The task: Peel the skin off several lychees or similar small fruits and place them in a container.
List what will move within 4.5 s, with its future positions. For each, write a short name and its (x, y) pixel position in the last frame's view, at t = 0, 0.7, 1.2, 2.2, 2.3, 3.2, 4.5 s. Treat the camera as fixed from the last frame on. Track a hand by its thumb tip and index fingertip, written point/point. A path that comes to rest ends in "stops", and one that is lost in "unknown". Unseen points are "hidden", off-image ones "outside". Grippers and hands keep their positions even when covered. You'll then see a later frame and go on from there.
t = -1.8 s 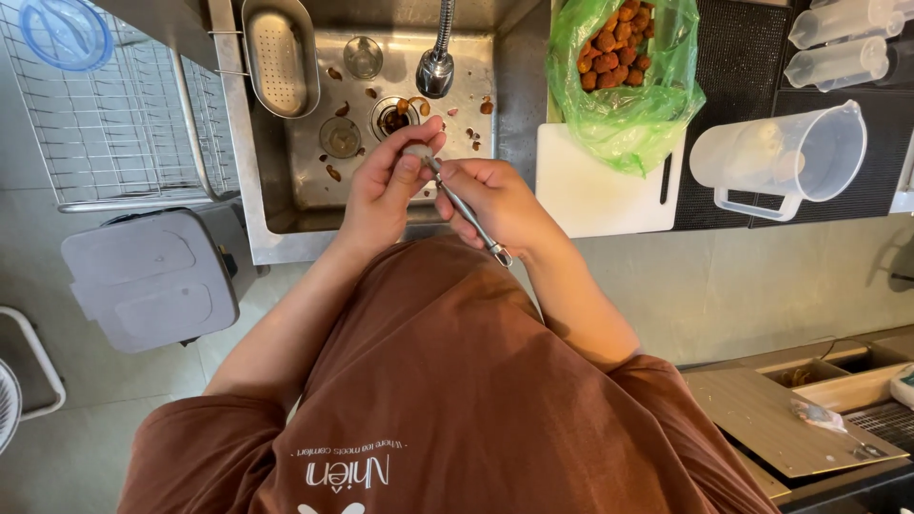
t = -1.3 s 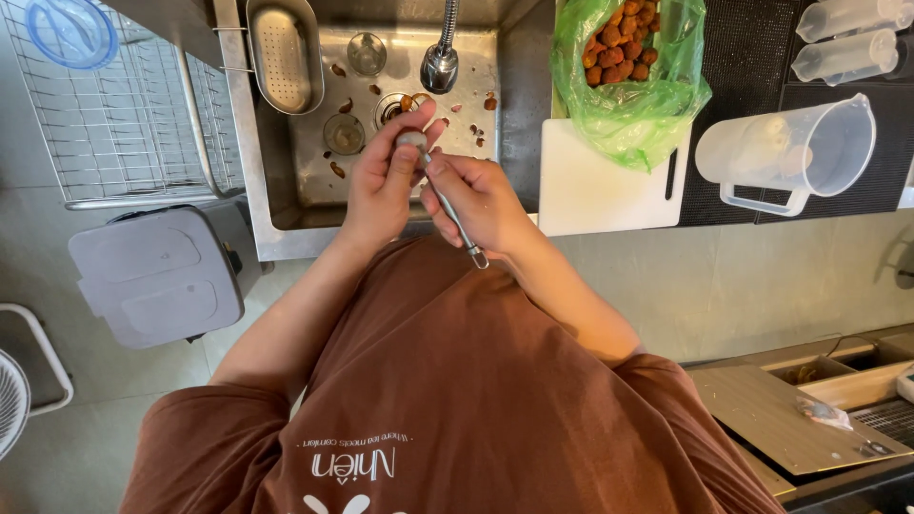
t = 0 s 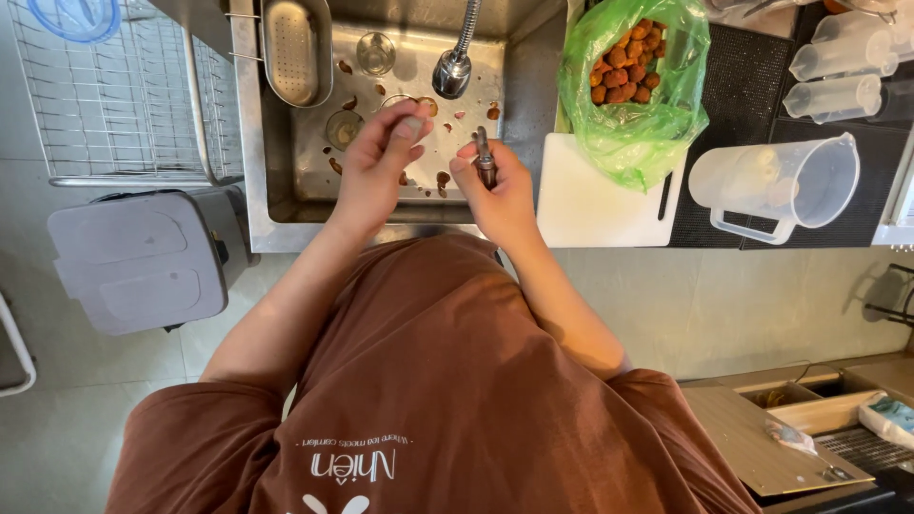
metal peeler: (486, 163) (477, 172) (493, 175) (482, 185) (484, 188) (509, 166) (708, 170)
peeled white lychee: (410, 128) (443, 156) (450, 160) (453, 154) (452, 152) (455, 142) hidden
left hand: (398, 123)/(408, 104) (446, 157)/(453, 141) (457, 165)/(463, 146) (455, 175)/(459, 136) (455, 187)/(456, 141) (428, 110)/(451, 104) (320, 71)/(306, 44)
right hand: (459, 162)/(460, 157) (463, 162)/(460, 145) (473, 152)/(465, 157) (457, 159)/(448, 149) (468, 158)/(453, 145) (479, 153)/(484, 125) (685, 149)/(684, 153)

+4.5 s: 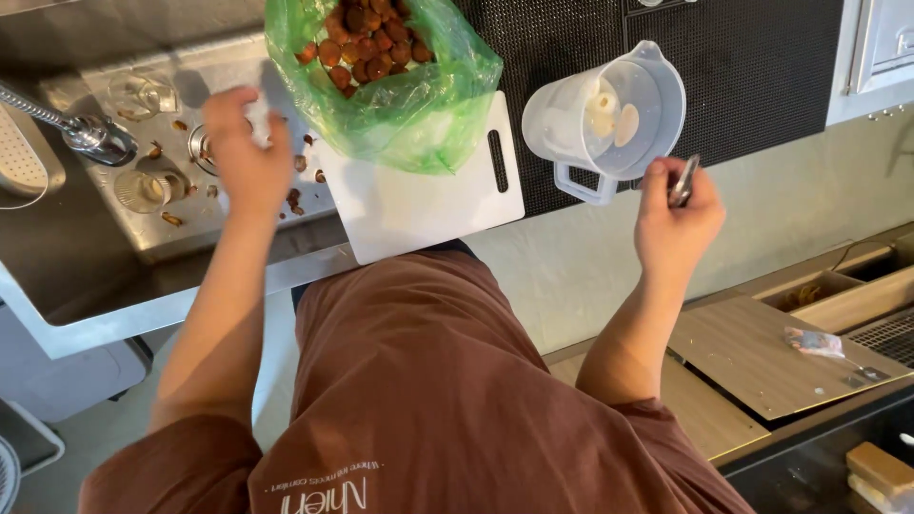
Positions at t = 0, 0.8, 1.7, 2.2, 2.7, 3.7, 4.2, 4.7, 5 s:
metal peeler: (683, 183) (619, 196) (636, 225) (541, 179) (527, 183) (513, 181) (515, 198) (501, 197) (502, 198)
lychee with reddish-brown skin: hidden hidden (445, 117) (499, 135) (484, 153) (435, 172) (471, 171) (461, 177) (465, 178)
left hand: (273, 117)/(256, 93) (307, 103)/(297, 65) (438, 137)/(435, 96) (500, 159)/(500, 117) (488, 173)/(490, 134) (446, 188)/(434, 156) (476, 189)/(475, 152) (469, 191)/(467, 158) (481, 194)/(473, 164)
right hand: (656, 162)/(656, 166) (596, 183)/(610, 179) (669, 201)/(641, 213) (534, 165)/(521, 172) (516, 173)/(510, 158) (501, 163)/(492, 149) (504, 184)/(497, 174) (487, 189)/(481, 174) (483, 186)/(486, 174)

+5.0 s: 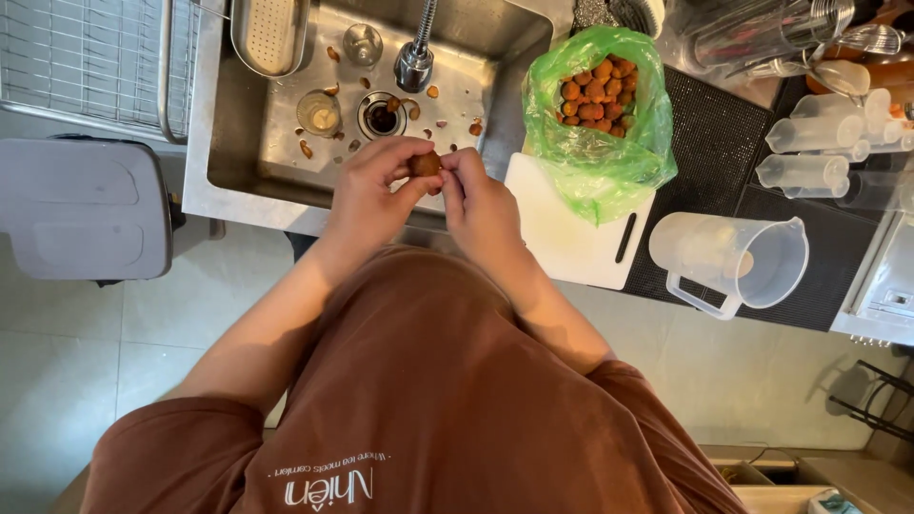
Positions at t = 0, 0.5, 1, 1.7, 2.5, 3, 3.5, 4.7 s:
lychee with reddish-brown skin: (424, 164) (419, 162) (420, 169) (416, 169) (424, 172) (426, 201) (416, 179) (418, 185)
left hand: (438, 185)/(436, 151) (421, 179)/(424, 143) (423, 184)/(427, 150) (434, 185)/(425, 153) (428, 188)/(428, 151) (433, 212)/(433, 181) (420, 197)/(418, 158) (395, 169)/(421, 170)
right hand: (442, 179)/(448, 168) (448, 183)/(443, 169) (447, 188)/(444, 173) (439, 184)/(435, 168) (449, 190)/(443, 168) (521, 137)/(524, 124) (441, 198)/(438, 170) (443, 194)/(434, 145)

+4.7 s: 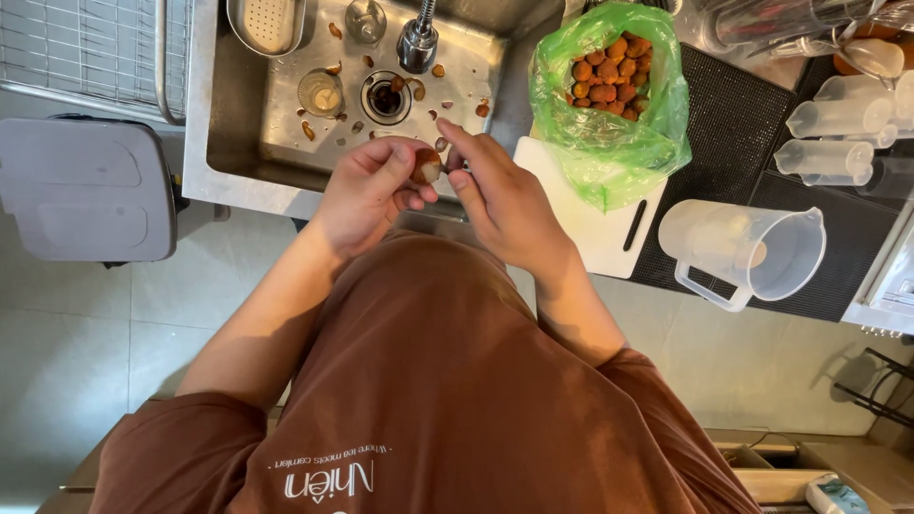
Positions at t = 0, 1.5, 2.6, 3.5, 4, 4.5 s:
metal peeler: (460, 168) (472, 164) (471, 187) (486, 152) (492, 167) (512, 144)
lychee with reddish-brown skin: (426, 166) (434, 155) (423, 130) (435, 152) (437, 143) (429, 147)
left hand: (402, 148)/(428, 150) (426, 165)/(433, 134) (421, 147)/(408, 104) (432, 172)/(435, 132) (428, 160)/(428, 124) (408, 156)/(430, 130)
right hand: (453, 177)/(444, 124) (456, 163)/(455, 142) (472, 149)/(468, 134) (484, 133)/(477, 117) (452, 160)/(455, 136) (483, 124)/(491, 114)

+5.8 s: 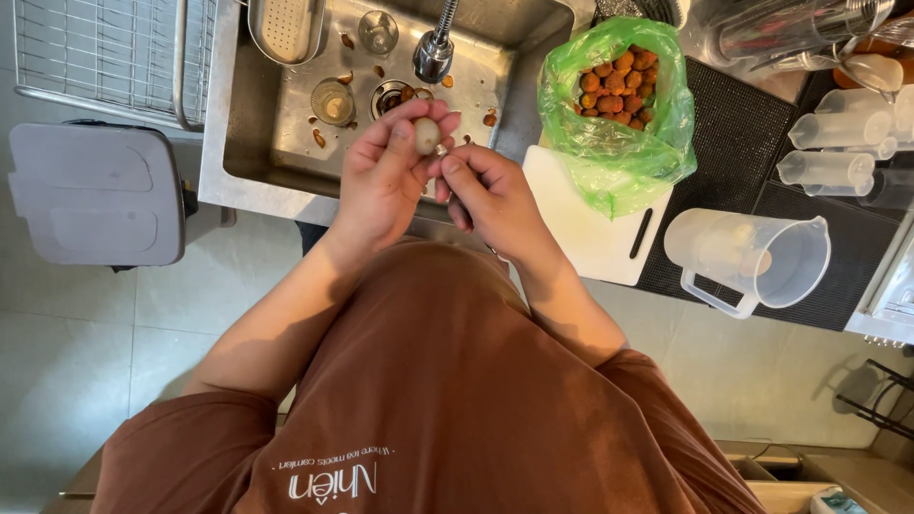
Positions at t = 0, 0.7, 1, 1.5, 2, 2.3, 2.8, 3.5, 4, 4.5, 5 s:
metal peeler: (467, 208) (490, 192) (472, 205) (456, 211) (455, 211) (459, 218) (465, 207) (476, 218) (482, 222) (476, 213) hidden
lychee with reddish-brown skin: (424, 136) (398, 122) (413, 133) (424, 140) (430, 141) (432, 151) (432, 158) (430, 165) (432, 170) (432, 161) (439, 161)
left hand: (404, 127)/(427, 107) (375, 111)/(398, 95) (392, 119)/(417, 99) (404, 129)/(431, 111) (413, 135)/(435, 115) (423, 153)/(441, 129) (419, 151)/(434, 128) (418, 161)/(436, 140) (420, 171)/(436, 147) (419, 158)/(433, 138) (429, 166)/(442, 146)
right hand: (451, 163)/(433, 173) (473, 153)/(465, 175) (452, 171)/(438, 185) (437, 167)/(424, 192) (439, 166)/(430, 191) (438, 168)/(437, 193) (440, 176)/(429, 188) (442, 185)/(432, 206) (445, 183)/(440, 208) (442, 184)/(436, 200) (445, 177)/(442, 200)

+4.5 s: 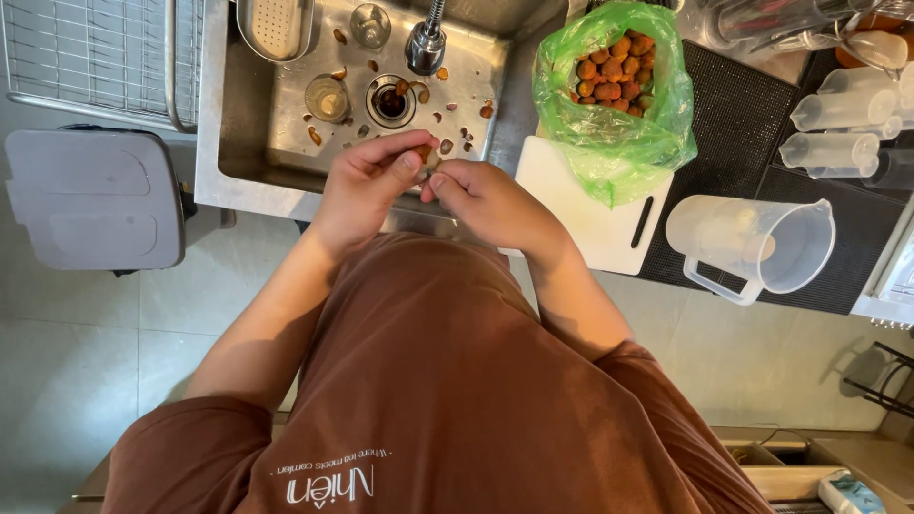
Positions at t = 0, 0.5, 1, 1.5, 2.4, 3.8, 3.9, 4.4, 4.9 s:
metal peeler: (471, 211) hidden hidden hidden hidden (456, 190) (454, 190) (456, 195) (447, 197)
left hand: (413, 157)/(426, 137) (423, 165)/(436, 144) (426, 164)/(441, 140) (415, 161)/(428, 147) (427, 172)/(437, 152) (404, 118)/(426, 141) (399, 116)/(421, 139) (407, 117)/(426, 142) (404, 125)/(421, 145)
right hand: (437, 183)/(430, 199) (439, 176)/(437, 198) (448, 178)/(443, 193) (440, 180)/(442, 188) (441, 183)/(443, 193) (439, 187)/(434, 163) (439, 187)/(434, 163) (437, 177)/(423, 170) (425, 179)/(420, 182)

